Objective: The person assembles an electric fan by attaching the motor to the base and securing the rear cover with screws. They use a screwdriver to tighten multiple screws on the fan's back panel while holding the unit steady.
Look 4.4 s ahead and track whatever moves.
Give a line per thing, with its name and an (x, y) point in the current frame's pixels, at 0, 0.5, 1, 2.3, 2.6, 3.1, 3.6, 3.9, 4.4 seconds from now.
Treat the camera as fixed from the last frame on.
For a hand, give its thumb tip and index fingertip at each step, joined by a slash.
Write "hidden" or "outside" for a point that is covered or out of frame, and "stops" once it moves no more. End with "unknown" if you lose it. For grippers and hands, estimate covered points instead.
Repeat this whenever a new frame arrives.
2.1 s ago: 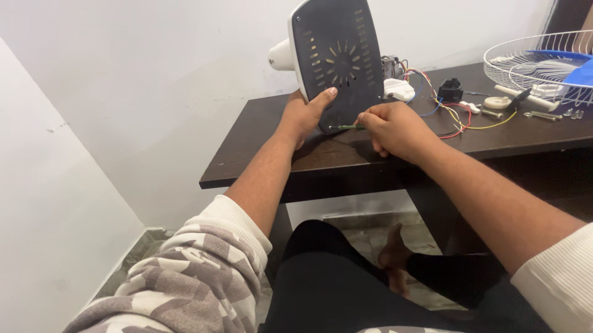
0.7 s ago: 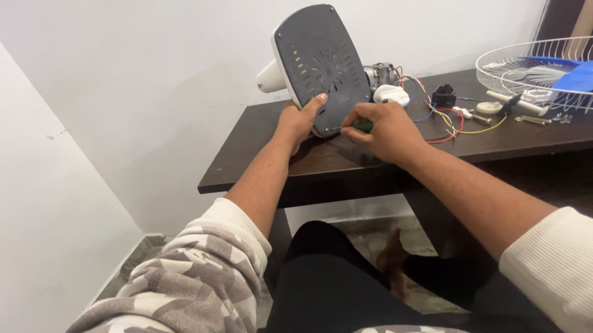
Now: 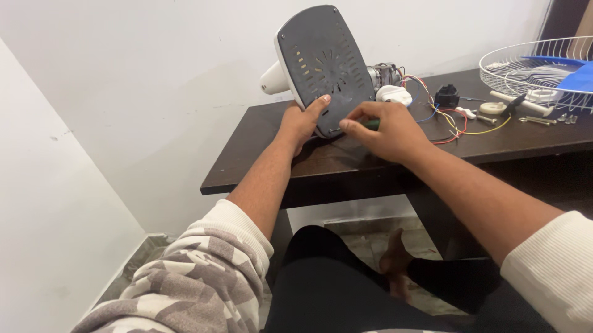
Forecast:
right hand: (345, 125)/(350, 122) (348, 129)/(351, 127) (350, 125)/(351, 128) (354, 134)/(353, 129) (353, 130)/(353, 128) (354, 135)/(356, 128) (351, 124)/(358, 126) stops

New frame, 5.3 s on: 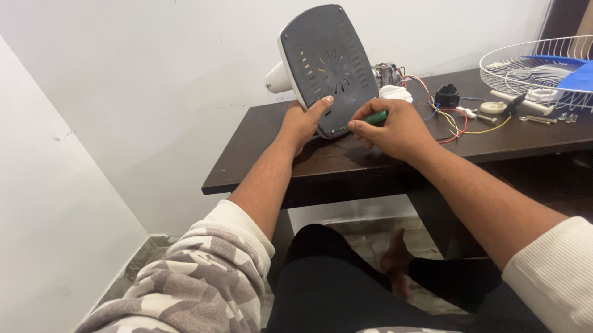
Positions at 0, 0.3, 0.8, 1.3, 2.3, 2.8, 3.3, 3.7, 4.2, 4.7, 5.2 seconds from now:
green-handled screwdriver: (369, 119) (368, 118) (372, 121) (370, 124) (346, 120) (348, 120) (349, 120) stops
right hand: (351, 125)/(356, 127) (349, 123)/(354, 127) (353, 121)/(360, 128) (353, 130)/(355, 130) (329, 129)/(344, 125) (337, 134)/(346, 127) stops

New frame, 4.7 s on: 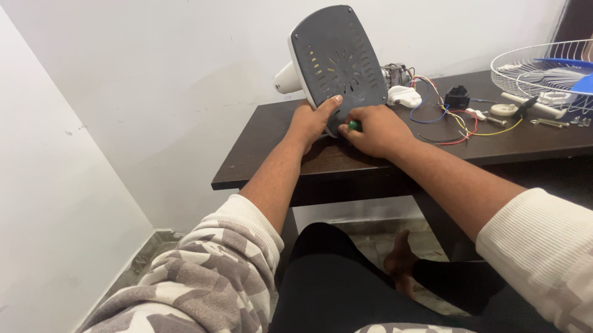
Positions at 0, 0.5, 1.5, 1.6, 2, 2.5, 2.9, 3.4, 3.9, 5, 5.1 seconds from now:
green-handled screwdriver: (354, 125) (355, 124) (385, 117) (382, 124) (366, 134) (396, 111) outside outside outside (443, 98) (438, 95)
small silver screw: hidden hidden (349, 145) (349, 145) (351, 146) (433, 136) (497, 129) (573, 120) (572, 123) hidden hidden
right hand: (340, 130)/(351, 126) (342, 132)/(351, 126) (372, 122)/(379, 119) (369, 131)/(374, 127) (353, 147)/(354, 141) (379, 113)/(377, 99) (551, 96)/(562, 100) (582, 123)/(584, 120) (581, 127)/(587, 123) (424, 98)/(424, 96) (422, 97)/(424, 95)

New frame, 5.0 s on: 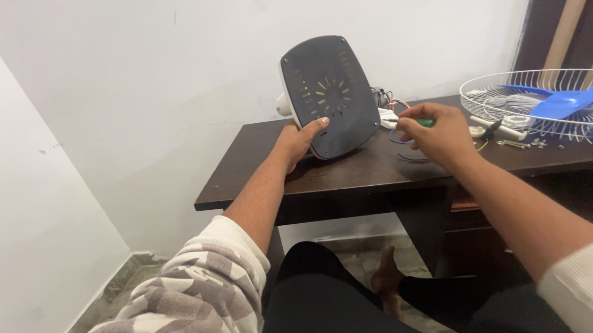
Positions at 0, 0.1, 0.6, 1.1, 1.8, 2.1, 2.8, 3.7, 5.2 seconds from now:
green-handled screwdriver: (419, 122) (414, 119) (417, 122) (417, 121) (412, 125) (410, 129) (413, 126) (404, 129) (403, 133)
left hand: (324, 121)/(317, 123) (324, 120)/(317, 124) (323, 120)/(318, 121) (324, 120)/(320, 120) (326, 132)/(318, 122) (322, 131)/(317, 123) (322, 133)/(316, 121) (321, 134)/(320, 121) (324, 140)/(319, 123)
right hand: (401, 122)/(402, 120) (399, 120)/(401, 118) (402, 117)/(401, 126) (402, 116)/(402, 122) (393, 120)/(401, 130) (387, 127)/(401, 132) (394, 119)/(386, 126) (392, 142)/(392, 134) (389, 136)/(394, 129)

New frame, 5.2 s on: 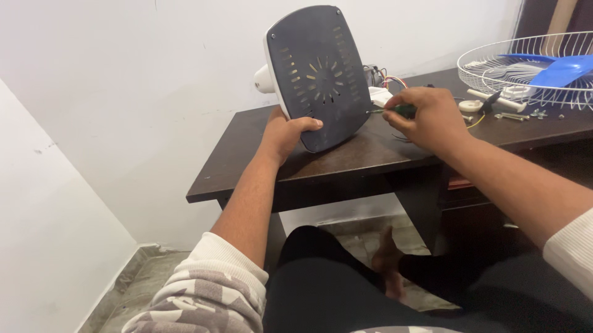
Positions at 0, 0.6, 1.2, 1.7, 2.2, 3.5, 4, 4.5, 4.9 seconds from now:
green-handled screwdriver: (399, 110) (407, 108) (413, 107) (413, 104) (409, 110) stops
right hand: (385, 115)/(390, 107) (390, 107)/(399, 105) (398, 103)/(405, 104) (396, 104)/(404, 102) (387, 112)/(398, 106) (391, 110)/(399, 117) (388, 112)/(394, 108) (390, 116)/(398, 113) (387, 109)/(395, 108)

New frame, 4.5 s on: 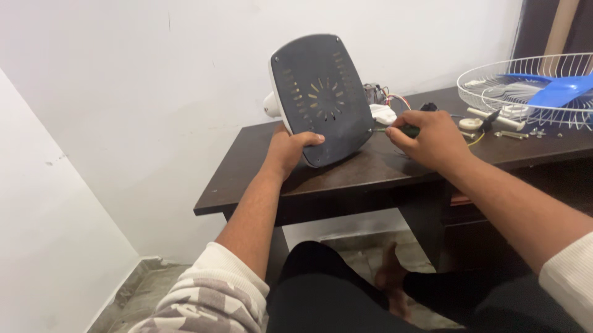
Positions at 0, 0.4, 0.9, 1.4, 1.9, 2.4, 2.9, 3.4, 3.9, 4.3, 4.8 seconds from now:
right hand: (390, 133)/(398, 131) (388, 127)/(396, 126) (394, 128)/(399, 130) (389, 132)/(391, 124) (390, 135)/(393, 126) (391, 130)/(395, 131) (384, 135)/(388, 130) (393, 136)/(392, 127) (365, 129)/(377, 128) (373, 132)/(378, 130) (382, 123)/(381, 114)

